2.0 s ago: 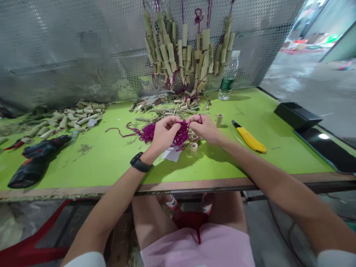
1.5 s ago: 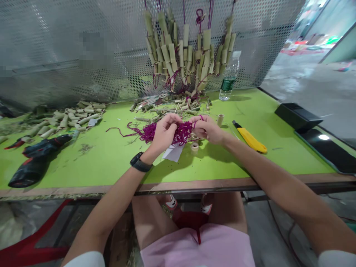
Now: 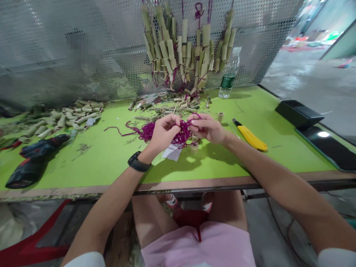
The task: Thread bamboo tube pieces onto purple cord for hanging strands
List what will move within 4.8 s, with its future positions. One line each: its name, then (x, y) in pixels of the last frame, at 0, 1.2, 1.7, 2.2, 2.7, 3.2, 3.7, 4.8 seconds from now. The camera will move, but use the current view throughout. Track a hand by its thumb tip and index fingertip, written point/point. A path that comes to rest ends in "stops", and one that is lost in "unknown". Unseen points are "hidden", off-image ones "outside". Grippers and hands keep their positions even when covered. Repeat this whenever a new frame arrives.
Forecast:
left hand: (180, 129)/(177, 128) (184, 124)/(177, 123) (187, 124)/(182, 127) (186, 120)/(179, 126) (184, 128)/(184, 128) (183, 125)/(184, 126) (185, 119)/(183, 121) (183, 116)/(179, 123)
right hand: (189, 124)/(194, 128) (182, 128)/(184, 122) (183, 123)/(189, 127) (184, 127)/(192, 131) (181, 129)/(185, 129) (182, 128)/(186, 130) (185, 120)/(188, 120) (186, 120)/(195, 117)

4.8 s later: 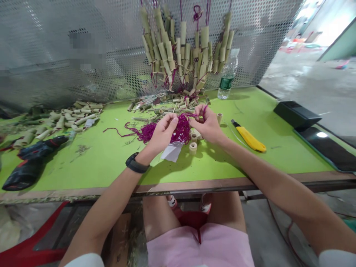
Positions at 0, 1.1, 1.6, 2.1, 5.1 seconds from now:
bundle of purple cords: (179, 130) (179, 135) (175, 129) (159, 124) (94, 126)
single purple cord strand: (197, 114) (195, 117) (195, 116) (205, 100) hidden
left hand: (182, 117)/(177, 124) (184, 124)/(183, 122) (172, 119)/(174, 118) (147, 116)/(150, 113) (133, 93)/(126, 94)
right hand: (185, 121)/(194, 118) (182, 126)/(186, 126) (187, 118)/(191, 123) (222, 87)/(215, 95) unknown

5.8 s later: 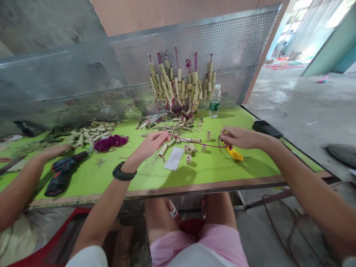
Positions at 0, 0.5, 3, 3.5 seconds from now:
black smartphone: (298, 154) (298, 154) hidden (355, 165)
left hand: (170, 132)/(168, 144) (185, 138)/(185, 143) (182, 142)/(181, 144) (182, 142)/(180, 144)

